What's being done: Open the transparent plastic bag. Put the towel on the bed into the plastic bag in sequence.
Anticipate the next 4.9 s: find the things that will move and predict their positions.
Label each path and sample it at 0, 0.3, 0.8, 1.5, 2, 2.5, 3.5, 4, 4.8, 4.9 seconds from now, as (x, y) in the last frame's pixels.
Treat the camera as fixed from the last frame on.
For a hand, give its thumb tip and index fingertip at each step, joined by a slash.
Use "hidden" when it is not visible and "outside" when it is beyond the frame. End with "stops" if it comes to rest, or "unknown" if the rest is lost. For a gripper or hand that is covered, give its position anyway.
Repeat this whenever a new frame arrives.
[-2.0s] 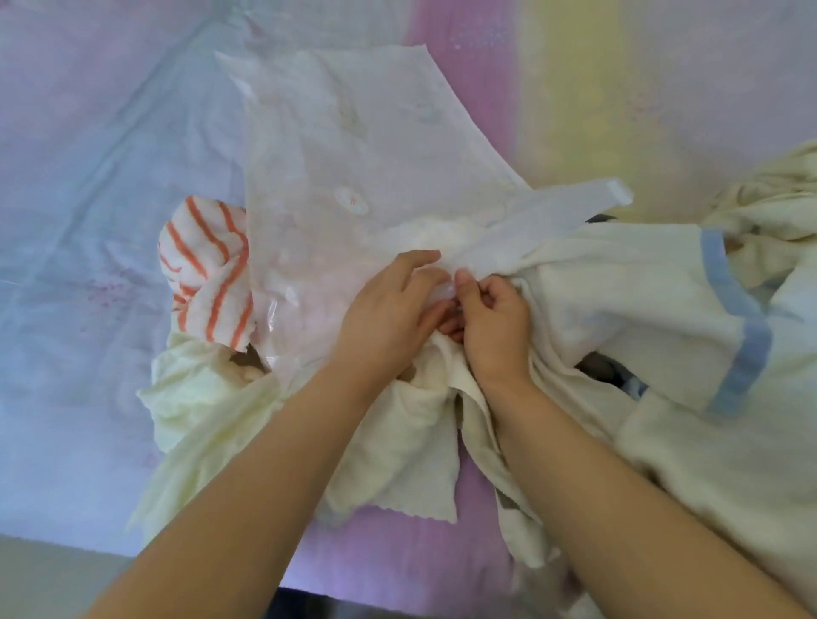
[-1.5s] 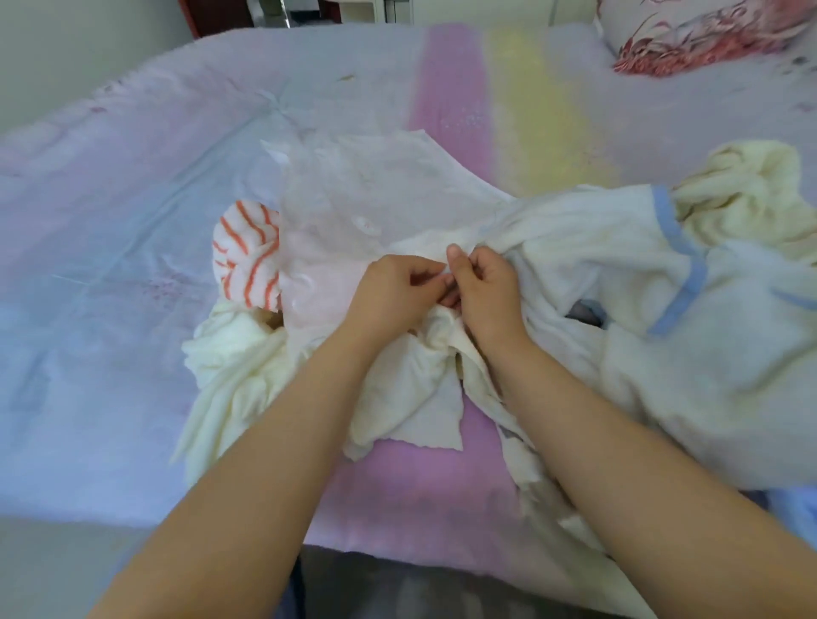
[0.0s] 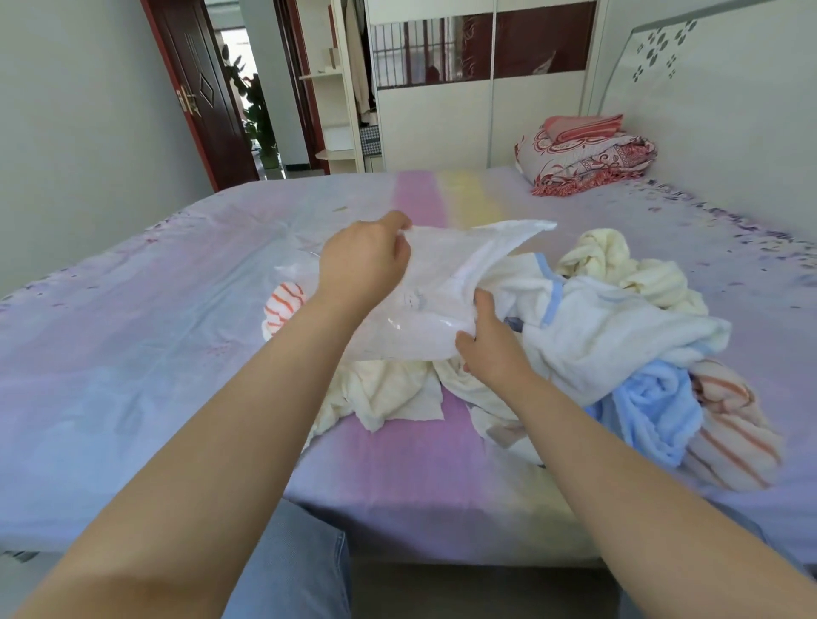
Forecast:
transparent plastic bag: (415, 291) (429, 275) (410, 292) (412, 300) (436, 288) (427, 283) (376, 275) (377, 286) (364, 281) (355, 280)
white towel with blue trim: (600, 332) (600, 332) (590, 336) (589, 263) (561, 322) (598, 214) (465, 388) (464, 382) (430, 343) (421, 324)
left hand: (392, 233)/(402, 217) (371, 209)/(380, 188) (356, 228)/(346, 207) (356, 244)/(373, 234) (382, 245)/(388, 227) (402, 287)/(383, 234) (406, 306)/(409, 256) (410, 318)/(412, 266) (397, 326)/(405, 272) (392, 321)/(397, 268)
right hand: (461, 336)/(463, 295) (499, 323)/(501, 310) (514, 407)/(509, 343) (644, 208)/(625, 200) (521, 350)/(518, 275) (583, 208)/(603, 183) (432, 339)/(458, 296) (512, 419)/(495, 392) (440, 290)/(444, 306) (439, 280)/(436, 290)

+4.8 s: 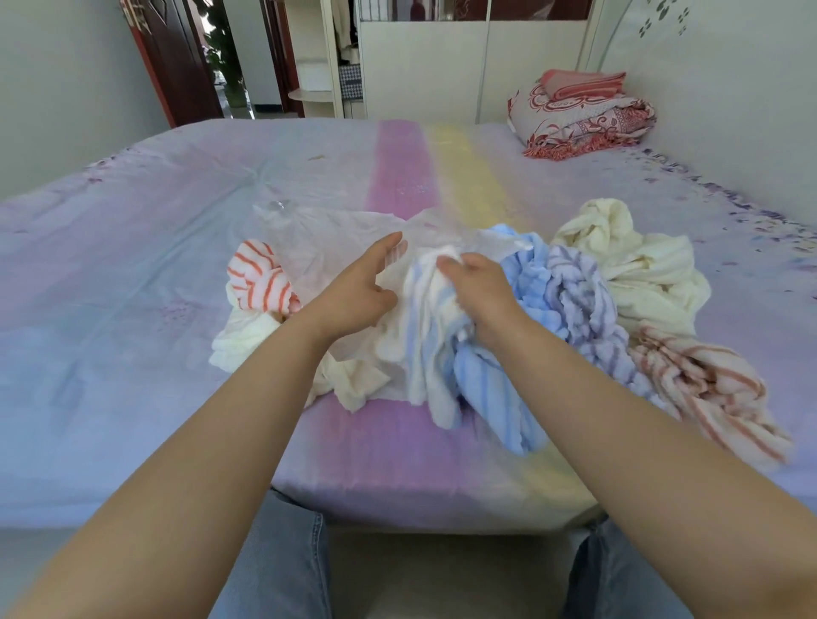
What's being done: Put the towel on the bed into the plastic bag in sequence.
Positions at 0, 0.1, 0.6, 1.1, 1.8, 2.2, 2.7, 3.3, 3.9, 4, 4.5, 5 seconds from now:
transparent plastic bag: (351, 243) (341, 240) (353, 224) (407, 256) (398, 264) (391, 279) (391, 279) (391, 279) (391, 279) (368, 284) (366, 275) (354, 271)
white towel with blue trim: (428, 319) (418, 297) (406, 302) (385, 262) stops
blue striped towel: (498, 389) (498, 389) (498, 389) (498, 389) (498, 389) (519, 377) (588, 388) (574, 495) (456, 296) (421, 319) (391, 326) (376, 264)
left hand: (388, 297)/(399, 233) (383, 291)/(390, 229) (368, 288)/(394, 224) (368, 261)/(381, 194) (370, 257)/(378, 224) (455, 333)/(456, 314) (543, 440)/(503, 350) (546, 482)/(559, 392) (397, 364)/(385, 361) (385, 344)/(390, 372) (362, 336)/(383, 376) (338, 319)/(368, 350)
right hand: (439, 258)/(442, 276) (438, 245)/(434, 257) (413, 330)/(422, 303) (401, 303)/(395, 298) (420, 321)/(412, 311) (498, 405)/(515, 386) (618, 344)/(595, 340) (499, 456)/(507, 410) (434, 293)/(471, 248) (396, 317)/(422, 264) (381, 313)/(380, 277) (363, 305)/(363, 297)

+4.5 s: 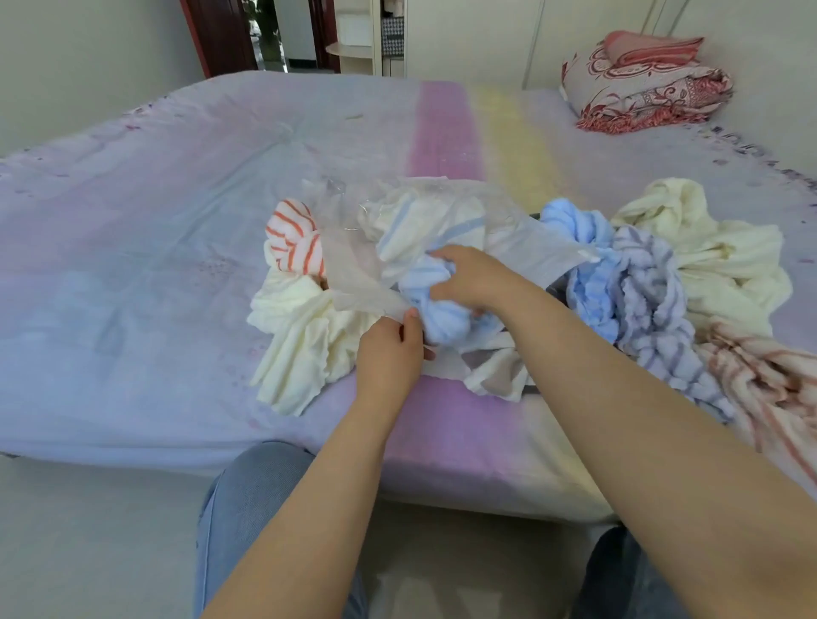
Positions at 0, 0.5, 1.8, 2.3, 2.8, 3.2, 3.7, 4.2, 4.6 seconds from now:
transparent plastic bag: (421, 243) (409, 238) (439, 245) (439, 245) (439, 245) (439, 245) (414, 252) (400, 251) (406, 246)
blue striped towel: (440, 300) (428, 232) (454, 228) stops
gray and white striped towel: (498, 370) (498, 370) (525, 395) (476, 376) (522, 360) (564, 347) (426, 270) (412, 257) (431, 230)
left hand: (408, 308)/(428, 353) (385, 289)/(414, 324) (530, 411)/(525, 365) (479, 402)/(484, 346) (513, 385)/(504, 353) (433, 318)/(445, 329) (411, 327)/(425, 350) (407, 318)/(414, 343) (405, 297)/(413, 322)
right hand: (428, 286)/(427, 247) (408, 275)/(407, 267) (524, 397)/(526, 355) (529, 350)/(525, 395) (610, 347)/(542, 319) (593, 346)/(568, 319) (422, 255)/(462, 220) (390, 278)/(381, 269) (405, 288)/(393, 301)

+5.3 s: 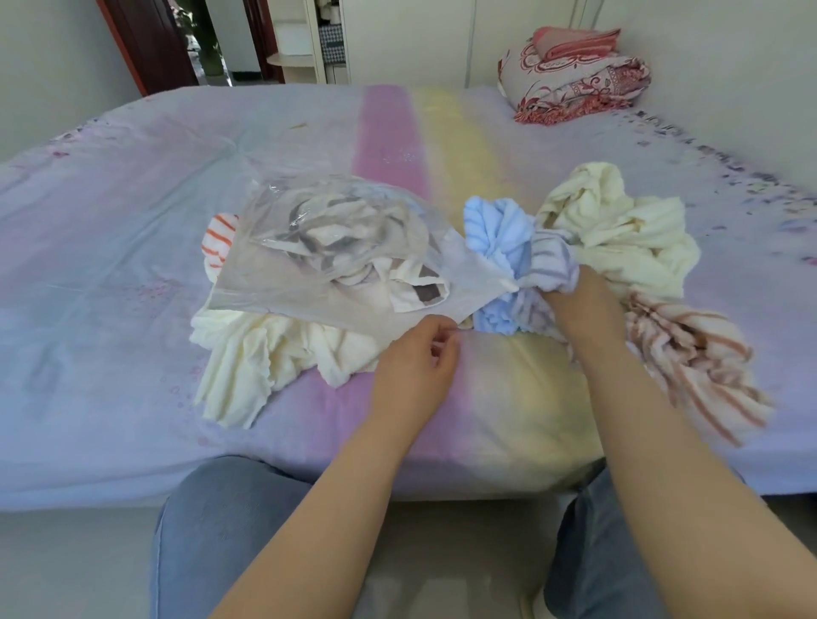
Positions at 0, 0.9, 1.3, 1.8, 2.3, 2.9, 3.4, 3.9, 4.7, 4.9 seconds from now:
transparent plastic bag: (351, 255) (329, 234) (364, 231) (364, 217) (382, 228) (384, 250) (381, 252) (388, 231) (357, 246) (351, 240)
purple striped towel: (549, 274) (464, 262) (397, 270) (395, 237) (409, 247) (361, 219) stops
blue striped towel: (498, 249) (498, 249) (498, 249) (498, 249) (498, 249) (498, 249) (526, 284) (421, 358) (405, 289) (401, 279)
left hand: (454, 335)/(454, 326) (325, 313)/(335, 287) (321, 244)/(354, 176) (335, 258)/(349, 179) (350, 270)/(364, 192) (341, 267)/(355, 184) (350, 275)/(349, 192) (351, 281)/(378, 191) (331, 289)/(362, 227) (333, 298)/(359, 236)
right hand: (540, 286)/(547, 302) (506, 246)/(474, 222) (366, 307)/(369, 293) (333, 283)/(343, 271) (351, 287)/(338, 281) (531, 275)/(523, 262) (513, 328)/(528, 307) (411, 311)/(415, 271) (365, 342)/(366, 303) (350, 324)/(356, 283)

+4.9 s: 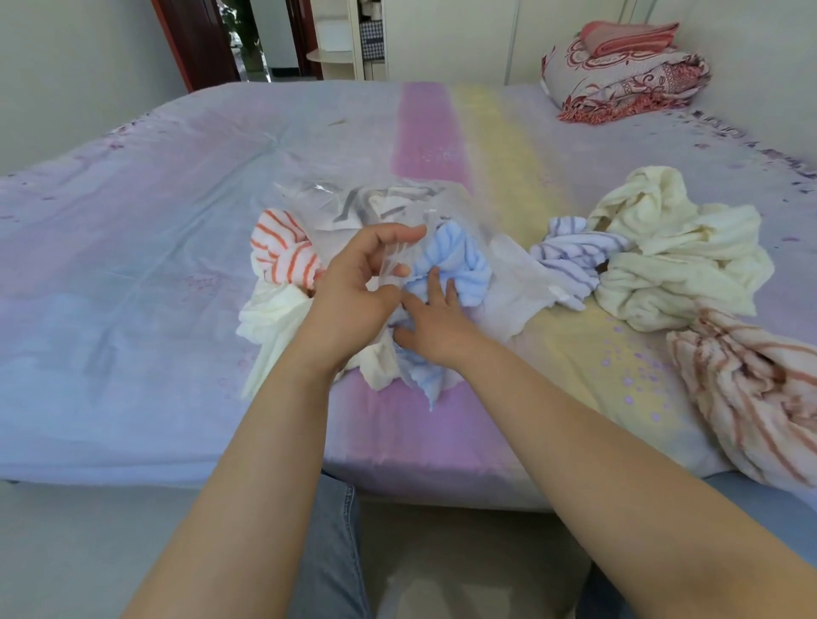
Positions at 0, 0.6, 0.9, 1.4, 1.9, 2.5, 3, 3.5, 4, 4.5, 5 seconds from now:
transparent plastic bag: (408, 243) (430, 252) (446, 264) (458, 265) (443, 248) (427, 254) (413, 259) (413, 265) (414, 268) (429, 271) (430, 269)
blue striped towel: (443, 281) (457, 258) (466, 238) stops
pink striped towel: (749, 396) (749, 396) (749, 396) (669, 363) (448, 324) (448, 303) (402, 250) (408, 252) stops
yellow towel with white trim: hidden hidden hidden hidden hidden hidden hidden hidden (501, 315) (562, 346) (509, 403)
left hand: (388, 301)/(419, 239) (413, 297)/(439, 232) (460, 312)/(488, 246) (453, 313)/(481, 251) (411, 300)/(452, 242) (399, 322)/(433, 253) (357, 299)/(370, 225) (361, 298)/(383, 226) (361, 297)/(359, 214) (398, 298)/(380, 218) (375, 299)/(370, 218)
right hand: (394, 326)/(400, 284) (446, 321)/(431, 304) (622, 362)/(636, 324) (667, 369)/(661, 350) (419, 342)/(435, 286) (426, 321)/(452, 276) (373, 287)/(367, 266) (473, 322)/(447, 315) (496, 320)/(501, 332) (583, 306)/(586, 302) (504, 389)/(502, 345)

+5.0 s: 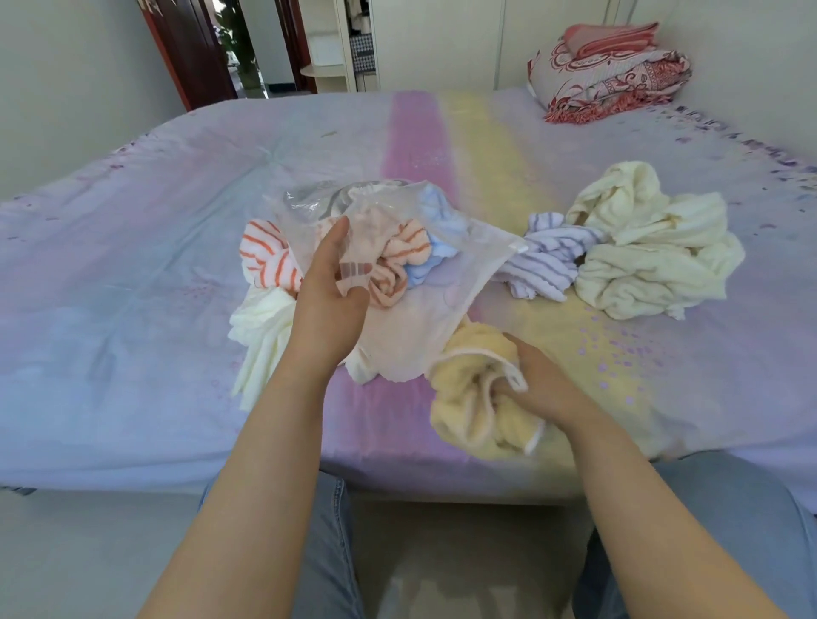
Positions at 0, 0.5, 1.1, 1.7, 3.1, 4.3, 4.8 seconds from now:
transparent plastic bag: (402, 265) (391, 253) (386, 260) (388, 262) (412, 264) (398, 258) (399, 253)
yellow towel with white trim: (483, 389) (400, 322) (406, 296) (419, 280) (433, 263) stops
purple striped towel: (549, 255) (549, 255) (549, 255) (549, 255) (546, 279) (412, 313) (393, 291)
left hand: (351, 296)/(343, 220) (356, 292)/(354, 219) (365, 303)/(379, 227) (359, 314)/(381, 241) (375, 307)/(374, 240) (352, 296)/(384, 234) (342, 283)/(372, 228)
right hand: (481, 378)/(479, 337) (397, 294)/(440, 277) (411, 297)/(425, 265) (394, 305)/(400, 277) (515, 315)/(518, 294) (401, 326)/(409, 256) (392, 297)/(400, 266)

